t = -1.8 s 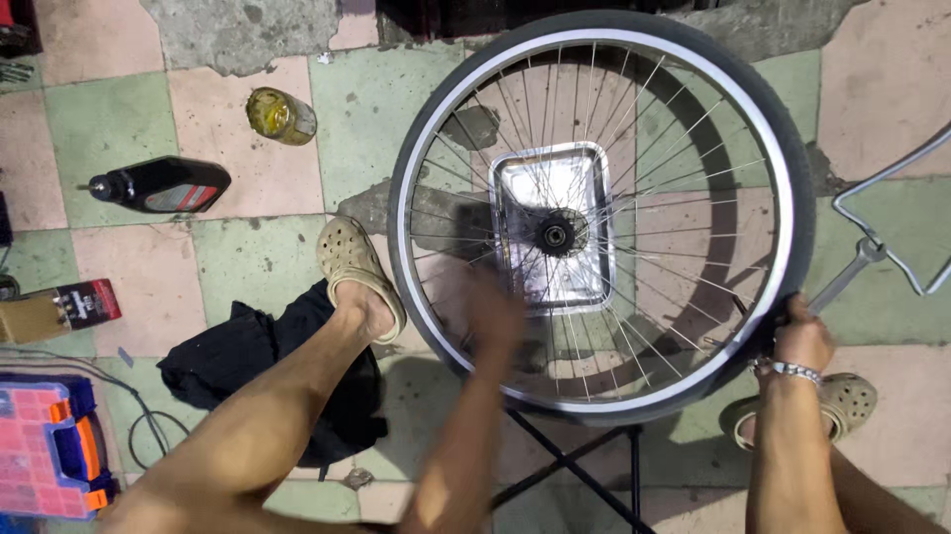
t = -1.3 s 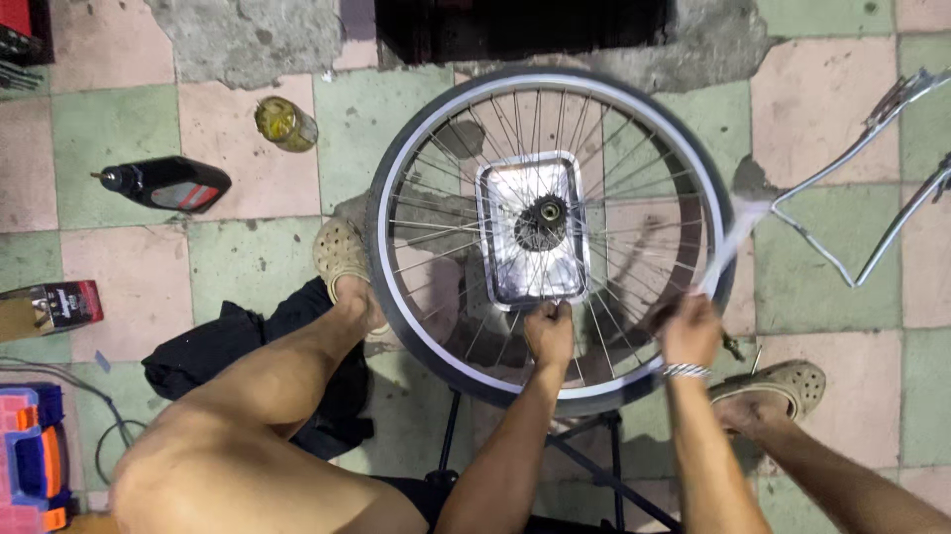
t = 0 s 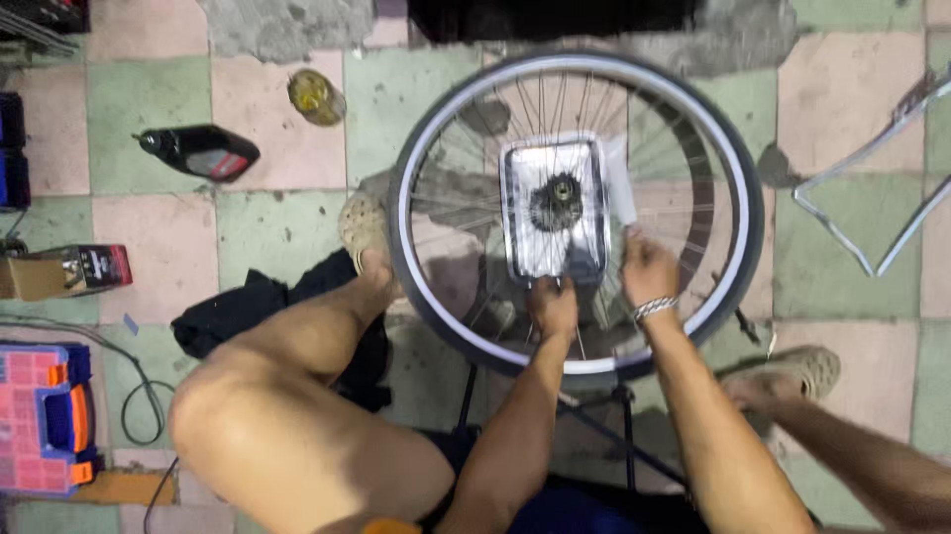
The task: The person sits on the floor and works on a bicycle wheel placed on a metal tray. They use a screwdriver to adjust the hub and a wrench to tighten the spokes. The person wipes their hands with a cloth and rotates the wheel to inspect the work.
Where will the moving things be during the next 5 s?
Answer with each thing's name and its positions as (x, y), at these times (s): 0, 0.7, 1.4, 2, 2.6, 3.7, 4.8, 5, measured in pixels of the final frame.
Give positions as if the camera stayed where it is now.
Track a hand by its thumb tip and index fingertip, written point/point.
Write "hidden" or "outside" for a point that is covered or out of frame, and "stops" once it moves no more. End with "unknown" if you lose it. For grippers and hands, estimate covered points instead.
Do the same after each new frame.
bicycle wheel: (572, 212) (577, 205) (580, 199) (571, 214) (570, 218) (565, 216) (582, 192) (578, 204)
silver combination wrench: (623, 200) (806, 287) (817, 309) (791, 313) (776, 302) (786, 278) (747, 267) (747, 267)
yellow-handled screwdriver: hidden hidden hidden hidden hidden (754, 409) (525, 276) (497, 258)
left hand: (570, 270)/(566, 278) (547, 265)/(542, 261) (542, 266)/(544, 264) (544, 267)/(548, 272) (543, 271)/(546, 274) (560, 300)/(540, 299) (541, 269)/(530, 262) (510, 250)/(499, 251)
right hand: (631, 223)/(625, 259) (751, 258)/(734, 276) (739, 273)/(736, 295) (722, 277)/(731, 311) (719, 268)/(734, 311) (764, 288)/(762, 285) (594, 289)/(605, 268) (572, 304)/(584, 297)

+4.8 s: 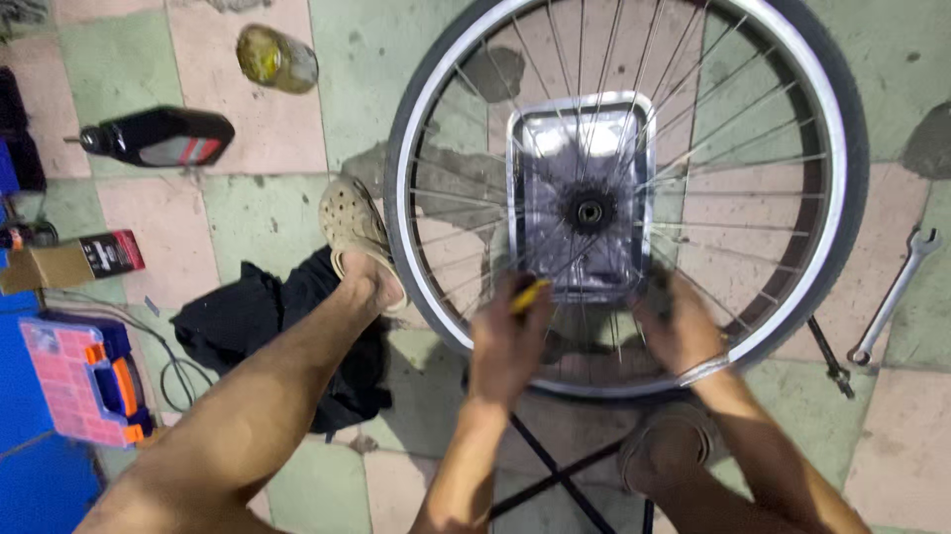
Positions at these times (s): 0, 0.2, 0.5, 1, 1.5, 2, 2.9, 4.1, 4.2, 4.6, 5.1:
bicycle wheel: (617, 181) (619, 186) (631, 194) (654, 190) (657, 199) stops
yellow-handled screwdriver: (530, 294) (487, 277) (478, 265) (512, 229) (592, 293) (630, 280) (625, 293) (545, 258) (549, 266) (636, 297) (655, 277)
left hand: (548, 291)/(537, 277) (503, 268)/(492, 265) (492, 254)/(483, 246) (517, 197)/(512, 186) (606, 264)/(595, 234) (635, 262)/(624, 226) (634, 258)/(620, 233) (561, 214)/(547, 215) (559, 222)/(544, 223) (635, 276)/(630, 240) (631, 266)/(638, 225)
right hand: (634, 298)/(654, 269) (608, 305)/(627, 295) (623, 318)/(658, 327) (677, 334)/(706, 338) (665, 343)/(689, 339) (660, 340)/(686, 342) (659, 343)/(687, 345) (664, 338)/(692, 346) (666, 339)/(693, 344) (664, 344)/(682, 341) (658, 344)/(680, 344)

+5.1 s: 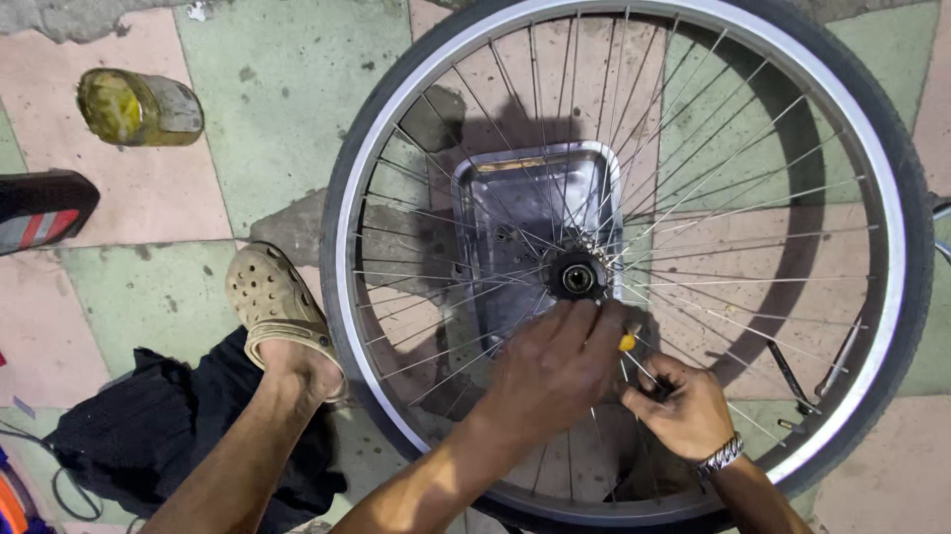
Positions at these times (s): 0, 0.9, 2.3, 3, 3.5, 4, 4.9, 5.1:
yellow-handled screwdriver: (624, 340) (514, 343) (538, 288) (531, 349) (514, 363) (539, 350) (580, 329) (550, 320)
left hand: (605, 351)/(610, 308) (539, 336)/(524, 321) (556, 289)/(545, 276) (550, 344)/(530, 323) (538, 356)/(519, 337) (600, 377)/(608, 330) (593, 333)/(584, 306) (569, 320)/(557, 298)

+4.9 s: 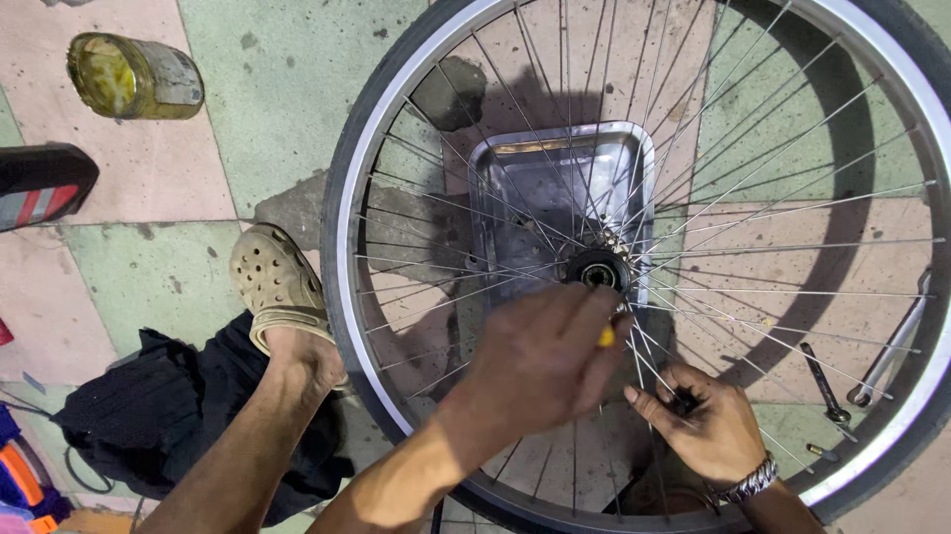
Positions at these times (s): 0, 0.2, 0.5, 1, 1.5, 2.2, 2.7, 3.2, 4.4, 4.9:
bicycle wheel: (636, 249) (637, 250) (638, 249) (634, 251) (649, 247) (638, 249) (637, 254) (631, 256) outside outside
yellow-handled screwdriver: (606, 334) (575, 324) (595, 344) (602, 257) (562, 302) (527, 324) (549, 313) (588, 349) hidden hidden
left hand: (621, 339)/(612, 309) (596, 325)/(584, 300) (614, 337)/(604, 315) (623, 269)/(607, 256) (578, 315)/(568, 284) (547, 329)/(533, 306) (569, 317)/(558, 300) (596, 341)/(595, 316) unknown
right hand: (634, 395)/(667, 408) (630, 394)/(671, 411) (630, 395)/(669, 409) (627, 393)/(660, 406) (644, 390)/(671, 395) (634, 388)/(658, 392) (625, 389)/(656, 399) (616, 394)/(651, 394) outside outside

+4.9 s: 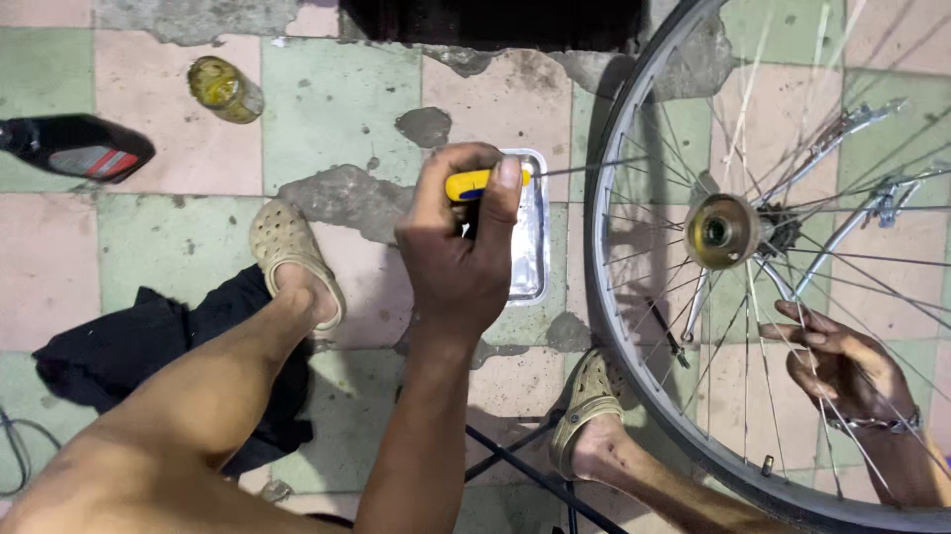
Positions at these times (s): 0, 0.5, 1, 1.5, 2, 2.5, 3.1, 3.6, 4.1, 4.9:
bicycle wheel: (773, 234) (809, 296) (780, 310) (762, 259) (631, 227) (516, 240) (521, 235) (512, 233) (525, 229) (524, 212)
yellow-handled screwdriver: (520, 178) (613, 225) (617, 237) (565, 227) hidden hidden (351, 365) (350, 383) (353, 284) (390, 356)
dark metal axle rod: (669, 332) (669, 332) (669, 332) (669, 332) (669, 332) (669, 332) (653, 338) (646, 357) (647, 349) (647, 349)
left hand: (507, 173)/(500, 167) (604, 224)/(598, 230) (617, 235)/(611, 234) (552, 205)/(532, 226) (349, 239)/(358, 250) (332, 238)/(313, 264) (329, 262)/(307, 291) (333, 269)/(307, 294) (333, 268)/(301, 273) (338, 297)/(322, 299)
right hand: (822, 337)/(780, 313) (846, 400)/(806, 369) (835, 415)/(797, 383) (786, 351)/(750, 307) (612, 268)/(601, 265) (629, 342)/(625, 343) (654, 343)/(659, 344) (649, 364)/(651, 358) (737, 329)/(696, 299) (547, 294)/(568, 256)

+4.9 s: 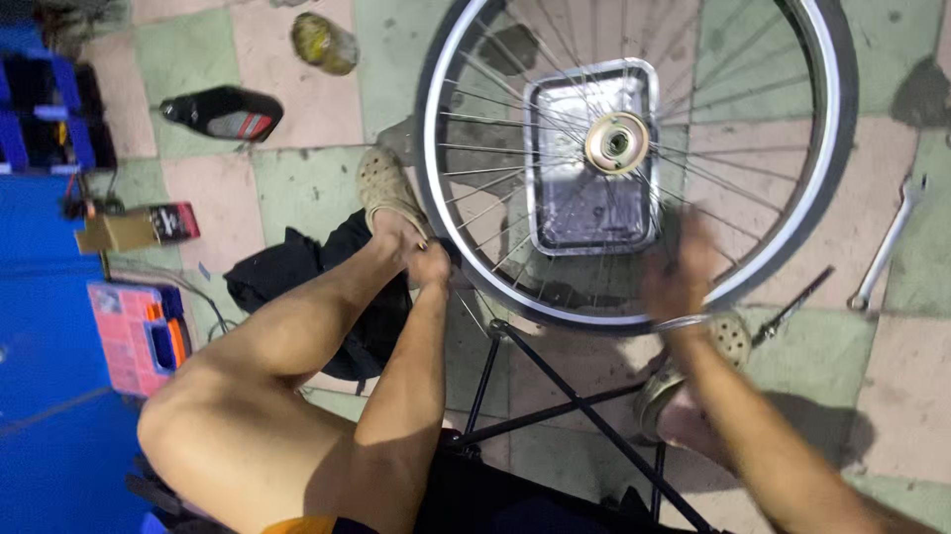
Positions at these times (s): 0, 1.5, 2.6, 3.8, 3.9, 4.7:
bicycle wheel: (627, 133) (591, 138) (626, 132) stops
black cloth: (312, 289) (325, 250) (335, 257) stops
left hand: (434, 235)/(422, 237) (318, 249)/(304, 241) (597, 220)/(589, 164) (481, 163)/(480, 146) (390, 137)/(396, 130) (588, 202)/(576, 175)
right hand: (651, 236)/(681, 188) (337, 261)/(341, 220) (544, 277)/(550, 275) (594, 250)/(597, 240) (663, 250)/(666, 240) (845, 293)/(869, 306)

